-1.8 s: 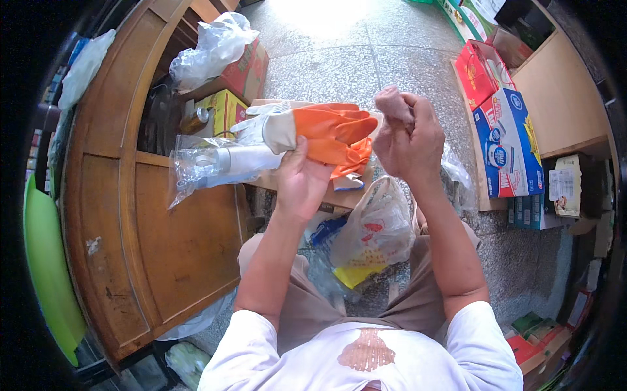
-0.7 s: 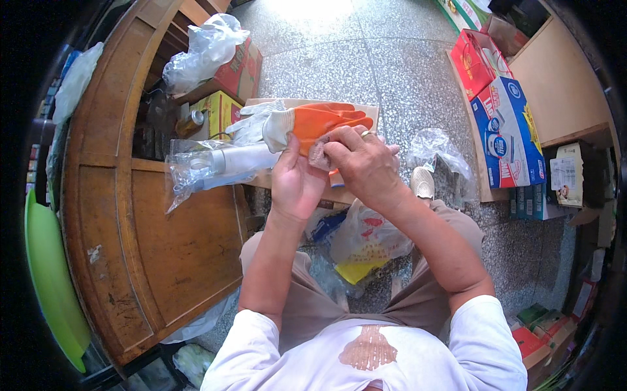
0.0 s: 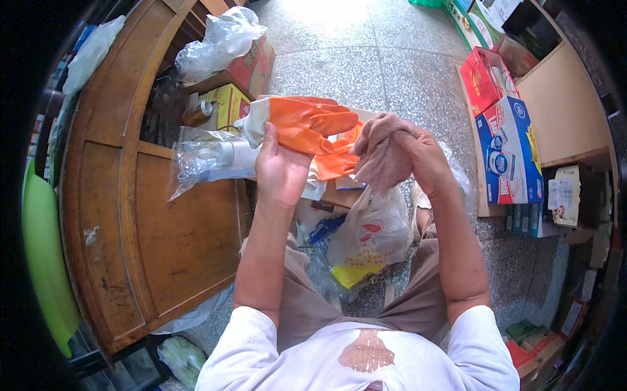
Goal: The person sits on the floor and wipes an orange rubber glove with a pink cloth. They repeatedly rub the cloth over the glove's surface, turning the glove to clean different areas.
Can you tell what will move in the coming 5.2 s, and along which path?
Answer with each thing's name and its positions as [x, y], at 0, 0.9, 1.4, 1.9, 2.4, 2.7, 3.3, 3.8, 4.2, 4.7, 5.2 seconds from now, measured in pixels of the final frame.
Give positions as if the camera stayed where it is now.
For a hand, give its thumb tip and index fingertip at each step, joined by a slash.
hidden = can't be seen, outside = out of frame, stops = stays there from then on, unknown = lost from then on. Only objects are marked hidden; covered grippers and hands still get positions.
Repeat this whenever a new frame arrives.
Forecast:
orange rubber glove with white cuff: [300, 122] [299, 114] [329, 125] [335, 166] [340, 150] [356, 148] [316, 140] [333, 130] [361, 138] [333, 140] [341, 142]
pink cloth: [384, 152] [383, 142] [381, 146] [386, 155] [389, 138] [407, 121] [416, 139] [382, 151] [409, 140] stops
left hand: [266, 122]/[288, 104] [270, 122]/[285, 101] [341, 152]/[315, 107] [342, 156]/[346, 138] [357, 156]/[355, 132] [364, 166]/[360, 138] [328, 145]/[322, 122] [365, 162]/[358, 136] [382, 177]/[377, 142] [344, 154]/[334, 124] [361, 159]/[356, 133]
right hand: [400, 129]/[385, 123] [401, 129]/[377, 121] [379, 140]/[372, 119] [384, 166]/[376, 145] [381, 149]/[384, 127] [410, 118]/[411, 104] [414, 124]/[394, 108] [378, 134]/[377, 114] [395, 124]/[392, 123] [392, 148]/[388, 125] [392, 120]/[372, 110]

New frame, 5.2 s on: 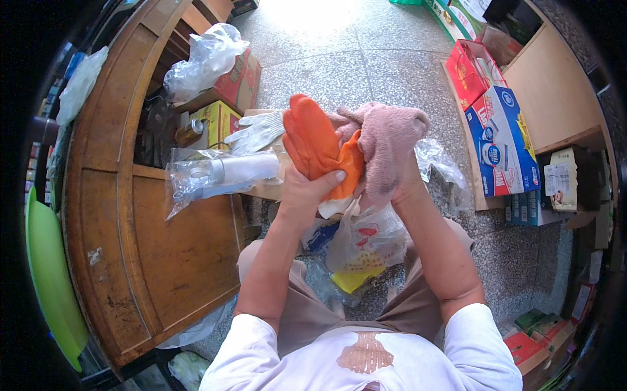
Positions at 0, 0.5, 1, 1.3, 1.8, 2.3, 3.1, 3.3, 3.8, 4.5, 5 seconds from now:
orange rubber glove with white cuff: [321, 152] [298, 128] [310, 153] [313, 143] [335, 153] [312, 145] [297, 137] [295, 141] [321, 133] [326, 145] [317, 151]
pink cloth: [388, 145] [339, 170] [396, 143] [361, 149] [365, 153] [365, 151] [399, 142] [392, 148] [351, 161] [390, 134] [346, 157]
left hand: [341, 167]/[336, 141] [296, 145]/[319, 133] [312, 157]/[327, 138] [324, 160]/[322, 140] [354, 178]/[354, 160] [325, 160]/[320, 140] [303, 148]/[297, 131] [301, 152]/[298, 132] [329, 161]/[326, 141] [333, 168]/[328, 142] [330, 161]/[324, 142]
right hand: [369, 125]/[349, 117] [335, 179]/[330, 147] [360, 146]/[350, 116] [353, 142]/[353, 129] [363, 136]/[362, 129] [354, 137]/[360, 121] [385, 134]/[375, 118] [363, 150]/[367, 130] [341, 156]/[343, 148] [353, 134]/[359, 120] [344, 148]/[353, 127]

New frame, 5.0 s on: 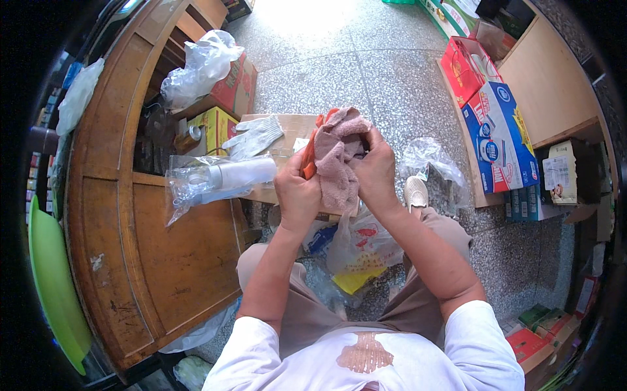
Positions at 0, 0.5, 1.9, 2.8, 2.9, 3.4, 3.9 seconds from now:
orange rubber glove with white cuff: [311, 153] [319, 154] [321, 162] [310, 157] [314, 155] [334, 147] [355, 166]
pink cloth: [339, 158] [349, 156] [360, 165] [394, 136] [376, 151] [358, 165] [402, 134]
left hand: [324, 163]/[317, 144] [326, 169]/[323, 150] [331, 170]/[333, 157] [325, 169]/[319, 153] [328, 169]/[321, 151] [339, 170]/[335, 160] [359, 185]/[353, 169]
right hand: [337, 149]/[345, 129] [340, 138]/[339, 123] [344, 142]/[341, 130] [374, 124]/[369, 116] [349, 143]/[344, 134] [361, 137]/[348, 132] [411, 115]/[401, 109]

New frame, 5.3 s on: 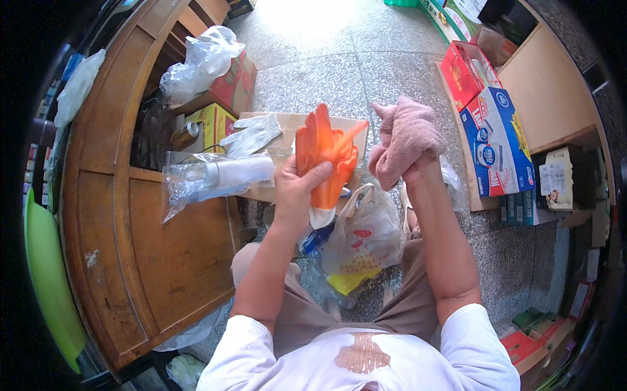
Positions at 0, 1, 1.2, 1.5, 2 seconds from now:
orange rubber glove with white cuff: [325, 161] [313, 195] [334, 188] [325, 136] [337, 182]
pink cloth: [404, 139] [333, 166] [366, 148] [318, 183] [386, 134]
left hand: [326, 164]/[326, 150] [320, 159]/[328, 146] [340, 173]/[349, 160] [317, 162]/[325, 144] [319, 177]/[334, 160]
right hand: [393, 120]/[388, 114] [333, 157]/[343, 146] [355, 132]/[366, 130] [326, 172]/[333, 156] [385, 118]/[380, 116]

